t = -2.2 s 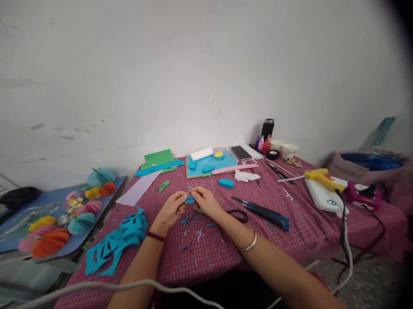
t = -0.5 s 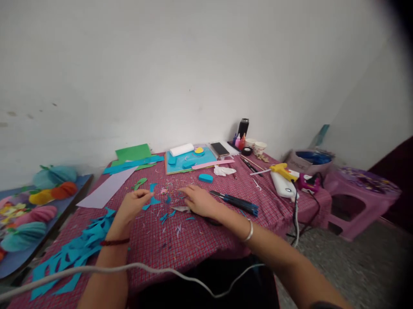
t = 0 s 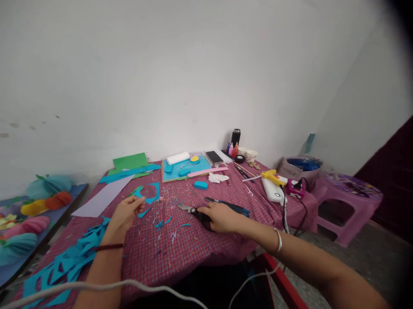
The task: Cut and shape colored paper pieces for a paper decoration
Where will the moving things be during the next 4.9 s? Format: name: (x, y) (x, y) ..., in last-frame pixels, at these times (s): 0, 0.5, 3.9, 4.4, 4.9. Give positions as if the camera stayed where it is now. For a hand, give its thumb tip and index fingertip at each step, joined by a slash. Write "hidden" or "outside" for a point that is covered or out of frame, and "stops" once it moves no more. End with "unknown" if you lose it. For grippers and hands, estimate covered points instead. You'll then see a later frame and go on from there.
black-handled scissors: (199, 215) (180, 215) hidden (176, 206) (207, 213)
green paper sheet: (130, 161) (130, 161) (128, 141) (105, 148) (120, 184)
blue paper scrap with curved cutout: (150, 196) (136, 195) hidden (166, 212) (166, 212)
left hand: (146, 198)/(141, 204) (140, 195)/(136, 200) (111, 135)/(110, 136) (79, 144)/(79, 141) unknown
right hand: (208, 223)/(199, 214) (182, 223)/(175, 209) unknown

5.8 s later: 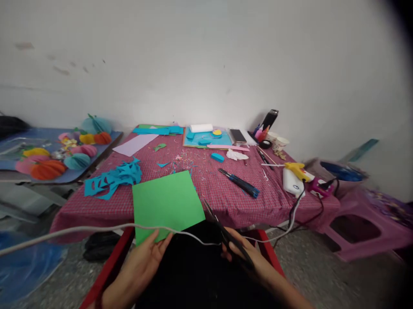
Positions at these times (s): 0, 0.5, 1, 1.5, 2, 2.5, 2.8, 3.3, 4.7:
green paper sheet: (166, 204) (167, 197) (169, 196) (171, 200) (171, 201) (171, 202) (172, 201) (173, 204) (179, 207)
left hand: (162, 230)/(161, 221) (161, 222)/(165, 211) (159, 217)/(165, 207) (164, 223)/(168, 213) (165, 223)/(167, 213) (165, 225)/(169, 214) (166, 225)/(170, 214) (178, 230)/(175, 222) (196, 227)/(195, 239)
right hand: (229, 245)/(218, 231) (231, 243)/(218, 230) (232, 238)/(220, 227) (230, 240)/(219, 228) (222, 243)/(217, 229) (222, 242)/(216, 231) (221, 243)/(216, 232) (229, 241)/(218, 234) (229, 236)/(218, 233)

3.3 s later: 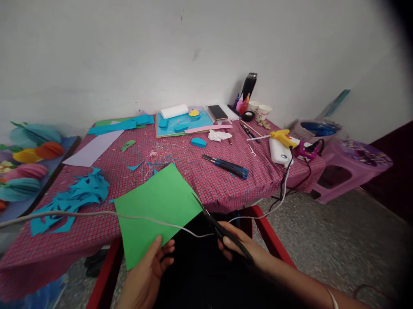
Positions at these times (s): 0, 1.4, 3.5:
green paper sheet: (155, 212) (161, 216) (169, 231)
left hand: (165, 240)/(161, 232) (184, 235)/(188, 244) (191, 250)/(193, 270)
right hand: (223, 241)/(211, 231) (222, 236)/(211, 231) (219, 231)/(210, 228)

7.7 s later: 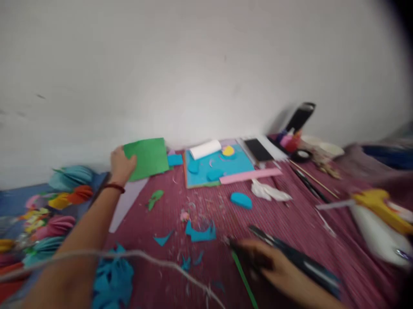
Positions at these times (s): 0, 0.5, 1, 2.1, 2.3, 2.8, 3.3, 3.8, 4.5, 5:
black-handled scissors: (244, 253) (264, 249) (269, 283) outside stops
narrow green paper strip: (244, 278) (249, 306) (209, 228) (199, 211) (204, 198) (202, 202) (202, 199) (202, 206) (193, 225) (195, 220)
right hand: (249, 270)/(236, 249) (272, 265)/(255, 239) (284, 289)/(264, 262) (218, 231)/(214, 226) (228, 223)/(222, 220) (222, 226)/(217, 225) (228, 225)/(221, 221) (224, 229)/(217, 227) (233, 250)/(217, 250) (216, 262)/(207, 237)

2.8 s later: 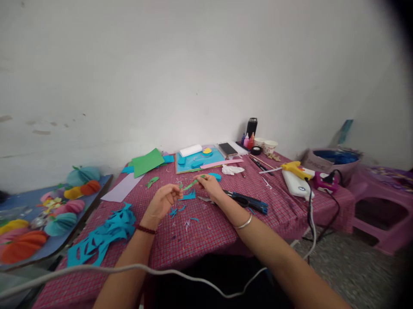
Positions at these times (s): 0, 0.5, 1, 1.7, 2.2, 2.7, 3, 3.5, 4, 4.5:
narrow green paper strip: (189, 186) (190, 185) (189, 191) (182, 205) (184, 201) (190, 201) (190, 201) (189, 202) (186, 200) (182, 193)
left hand: (174, 189)/(178, 190) (184, 192)/(182, 194) (183, 190)/(186, 195) (188, 196)/(185, 200) (189, 196)/(187, 199) (189, 195)/(188, 202) (188, 195)/(188, 202) (191, 195)/(187, 205) (186, 191)/(183, 196) (183, 190)/(181, 193)
right hand: (197, 178)/(195, 180) (199, 175)/(197, 177) (197, 178)/(194, 180) (198, 176)/(192, 185) (191, 188)/(187, 181) (187, 193)/(188, 192) (187, 193)/(188, 193) (188, 194)/(188, 194) (187, 190)/(186, 197) (187, 197)/(187, 198)

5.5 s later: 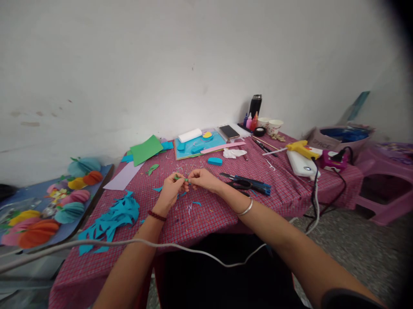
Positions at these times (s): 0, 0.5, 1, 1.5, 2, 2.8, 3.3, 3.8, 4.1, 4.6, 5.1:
narrow green paper strip: (183, 179) (183, 178) (185, 183) (188, 173) stops
left hand: (186, 180)/(183, 178) (177, 174)/(175, 174) (187, 183)/(186, 187) (186, 179)/(185, 182) (189, 178)/(190, 181) (187, 177)/(182, 178) (188, 180)/(187, 182) stops
right hand: (188, 180)/(190, 183) (192, 179)/(192, 180) (191, 183)/(191, 185) (193, 166)/(192, 170) (190, 170)/(194, 176) (187, 175)/(192, 179) (187, 176)/(192, 179) (187, 175)/(193, 178) (189, 173)/(193, 176) (191, 170)/(194, 169) (191, 170)/(194, 169)

